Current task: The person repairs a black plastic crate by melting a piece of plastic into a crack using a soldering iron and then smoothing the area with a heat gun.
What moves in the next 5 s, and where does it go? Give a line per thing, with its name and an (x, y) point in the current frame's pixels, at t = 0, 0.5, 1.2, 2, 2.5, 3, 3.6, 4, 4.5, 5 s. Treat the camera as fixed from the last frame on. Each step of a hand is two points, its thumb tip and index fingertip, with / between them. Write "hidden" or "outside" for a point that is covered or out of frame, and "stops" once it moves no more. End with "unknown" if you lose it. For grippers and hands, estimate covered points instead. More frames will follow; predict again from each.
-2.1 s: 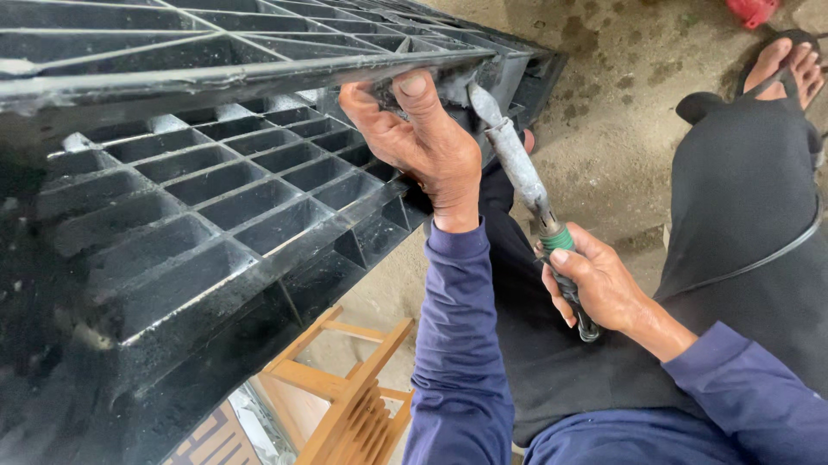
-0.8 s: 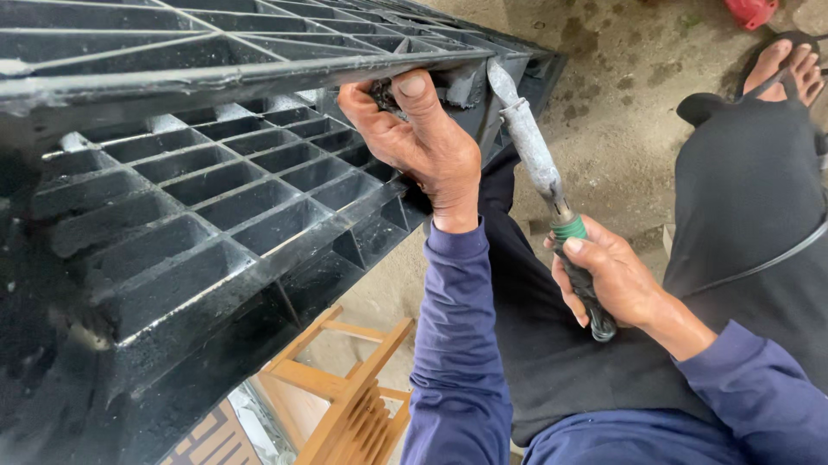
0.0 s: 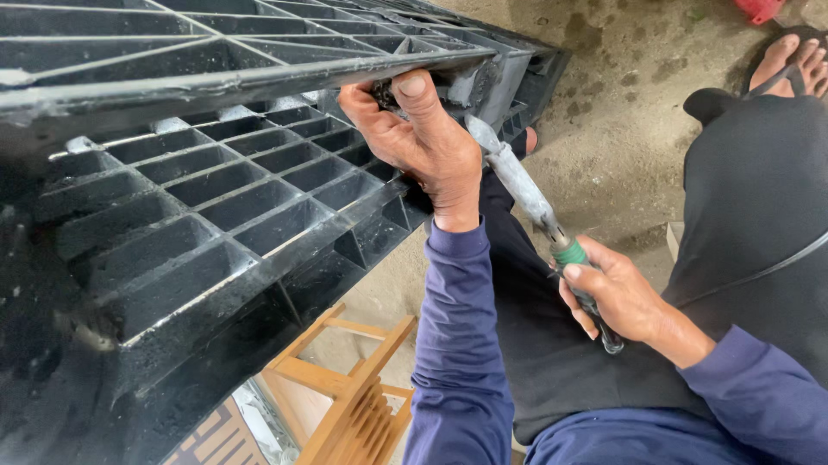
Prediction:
soldering iron with green collar: (549, 226) (546, 216) (551, 211) (561, 207) (565, 215) (551, 215) stops
crumpled grey wad: (384, 94) (387, 94) (384, 97) (384, 102) (458, 221) (461, 245) (463, 244) (445, 231) stops
left hand: (412, 90)/(395, 70) (415, 89)/(404, 77) (416, 90)/(401, 75) (414, 96)/(404, 83) (477, 204)/(446, 183) (483, 230)/(455, 205) (489, 249)/(416, 226) (462, 233)/(409, 211) stops
right hand: (567, 267)/(556, 269) (561, 258)/(554, 263) (563, 254)/(557, 259) (572, 250)/(566, 256) (587, 250)/(564, 259) (575, 254)/(552, 262) (564, 256)/(549, 262) (562, 259)/(547, 264) (560, 257)/(547, 264) (561, 252)/(546, 259)

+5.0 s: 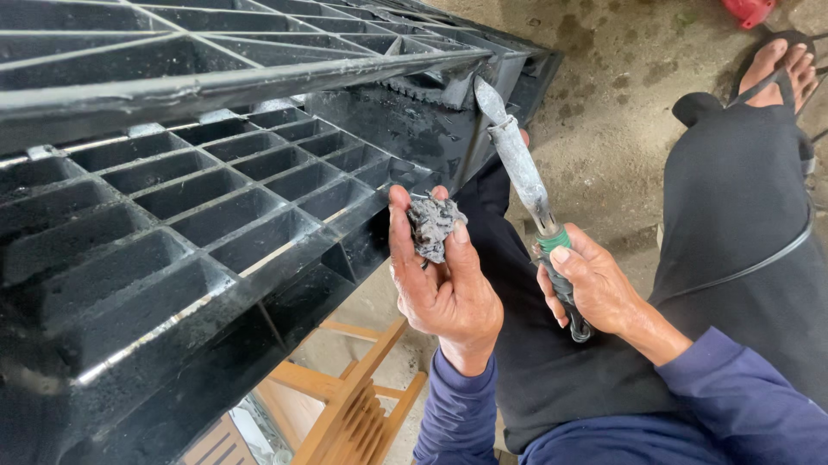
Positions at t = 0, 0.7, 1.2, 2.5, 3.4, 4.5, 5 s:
soldering iron with green collar: (540, 209) (544, 205) (549, 201) (579, 194) (595, 203) (550, 206) (548, 204)
crumpled grey wad: (435, 225) (427, 224) (426, 225) (451, 95) (456, 73) (402, 140) (401, 142)
left hand: (450, 227)/(393, 206) (444, 225)/(387, 203) (443, 226)/(390, 205) (461, 128)/(442, 98) (464, 114)/(455, 78) (421, 176)/(412, 168) (417, 173)/(410, 167)
right hand: (556, 247)/(541, 254) (561, 244)/(544, 249) (565, 240)/(548, 245) (599, 229)/(571, 247) (615, 245)/(582, 255) (570, 245)/(555, 251) (566, 241)/(548, 247)

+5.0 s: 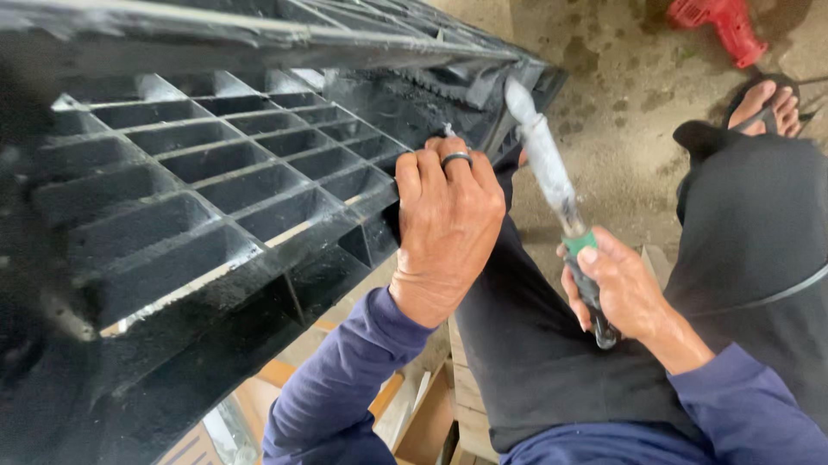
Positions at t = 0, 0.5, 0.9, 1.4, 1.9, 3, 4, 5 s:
soldering iron with green collar: (568, 212) (563, 230) (613, 208) (688, 178) (651, 55) (634, 101) (660, 151) (637, 221)
crumpled grey wad: (448, 130) (451, 130) (479, 83) (555, 197) (615, 176) (514, 44) hidden hidden
red heat gun: (718, 17) (718, 17) (718, 17) (718, 17) (718, 17) (718, 17) (476, 161) (470, 331)
left hand: (460, 164)/(453, 156) (462, 165)/(455, 156) (483, 112)/(478, 83) (568, 189)/(562, 164) (611, 147)/(614, 128) (523, 83)/(467, 74) (557, 187)/(562, 168) (552, 354)/(552, 341)
right hand: (584, 250)/(564, 255) (580, 265)/(566, 271) (621, 258)/(599, 255) (683, 243)/(684, 225) (674, 119)/(698, 108) (631, 169)/(651, 150) (656, 220)/(669, 201) (633, 275)/(655, 242)

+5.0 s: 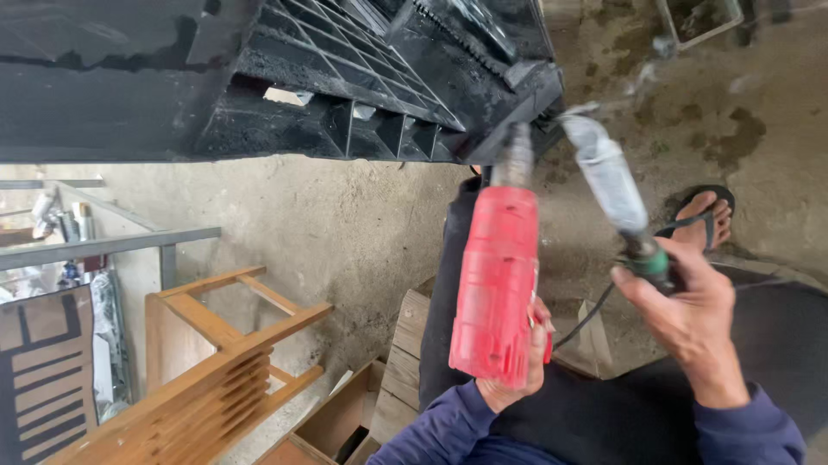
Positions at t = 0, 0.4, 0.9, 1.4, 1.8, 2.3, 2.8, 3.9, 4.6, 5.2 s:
soldering iron with green collar: (630, 226) (644, 155) (645, 91) (632, 90) (643, 110) (639, 110) (633, 92) (727, 175) (659, 181) (689, 161)
red heat gun: (498, 271) (487, 260) (493, 237) (515, 225) (581, 218) (596, 215) (604, 209) (583, 254) (556, 238) (621, 245)
left hand: (543, 326)/(541, 319) (532, 309)/(535, 301) (534, 293)/(536, 279) (547, 303)/(561, 290) (600, 310)/(568, 258) (618, 315)/(570, 250) (627, 308)/(556, 234) (591, 354)/(549, 286) (572, 331)/(563, 296) (644, 339)/(596, 261)
right hand: (618, 272)/(640, 246) (627, 206)/(638, 193) (614, 145)/(629, 134) (604, 148)/(618, 140) (611, 166)/(625, 156) (589, 170)/(606, 167) (606, 185)/(621, 174) (694, 233)/(711, 219) (635, 237)/(644, 226) (658, 205)/(661, 194)

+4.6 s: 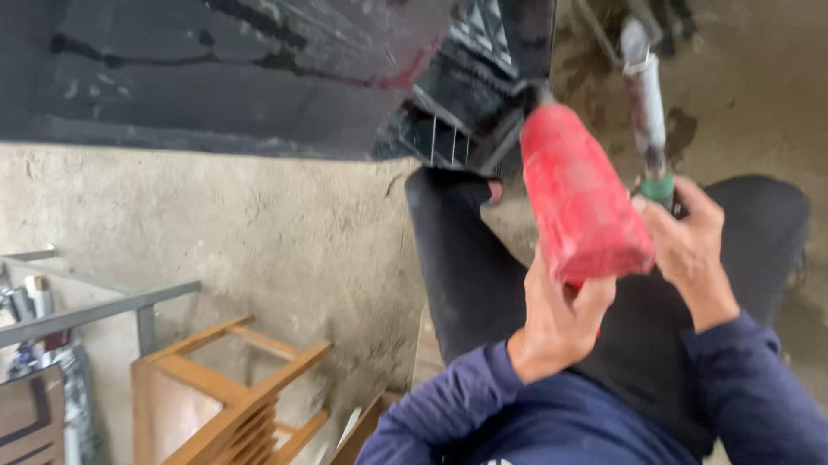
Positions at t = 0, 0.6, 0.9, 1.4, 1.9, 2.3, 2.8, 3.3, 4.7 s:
soldering iron with green collar: (653, 152) (676, 131) (646, 111) (628, 120) (627, 130) (628, 134) (614, 134) (618, 142) (615, 151)
red heat gun: (578, 194) (637, 184) (635, 161) (621, 165) (618, 168) (618, 170) (604, 173) (563, 188) (535, 195)
left hand: (605, 268)/(593, 238) (669, 258)/(618, 201) (677, 237)/(617, 186) (668, 244)/(610, 193) (666, 245)/(612, 195) (670, 248)/(616, 201) (651, 250)/(600, 202) (604, 253)/(616, 234) (593, 264)/(585, 250)
right hand: (639, 204)/(646, 194) (656, 171)/(657, 162) (622, 173)/(631, 153) (618, 179)/(625, 154) (621, 187)/(627, 155) (625, 181)/(631, 159) (616, 176)/(619, 163) (621, 181)/(621, 168) (619, 188)/(621, 175)

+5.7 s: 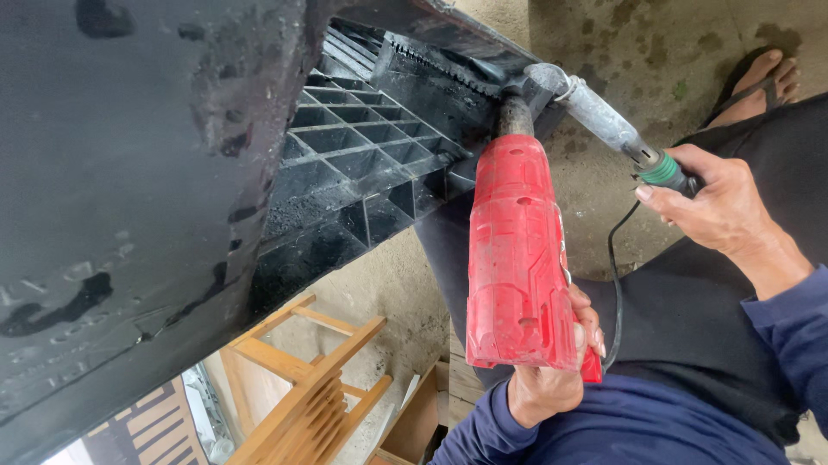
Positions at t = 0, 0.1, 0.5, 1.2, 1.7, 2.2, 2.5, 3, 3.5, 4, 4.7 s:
soldering iron with green collar: (635, 149) (635, 148) (638, 150) (637, 149) (637, 150) (638, 150) (637, 149) (639, 148) (639, 149) (639, 151) (628, 132)
red heat gun: (517, 245) (517, 247) (521, 246) (521, 247) (521, 247) (522, 247) (524, 247) (502, 243) (491, 241) (485, 237) (479, 223)
left hand: (579, 331)/(579, 300) (577, 329)/(578, 301) (579, 329)/(580, 302) (580, 328)/(580, 303) (578, 327)/(581, 301) (584, 328)/(583, 303) (581, 328)/(581, 302) (566, 332)/(572, 303) (556, 328)/(561, 298) (548, 319)/(554, 297) (543, 294)/(551, 277)
right hand: (641, 195)/(646, 172) (641, 195)/(645, 174) (643, 196)/(649, 176) (642, 195)/(648, 175) (643, 196)/(649, 176) (644, 195)/(648, 174) (643, 196)/(647, 175) (643, 193)/(649, 174) (643, 196)/(648, 170) (643, 197)/(650, 179) (633, 177)/(634, 162)

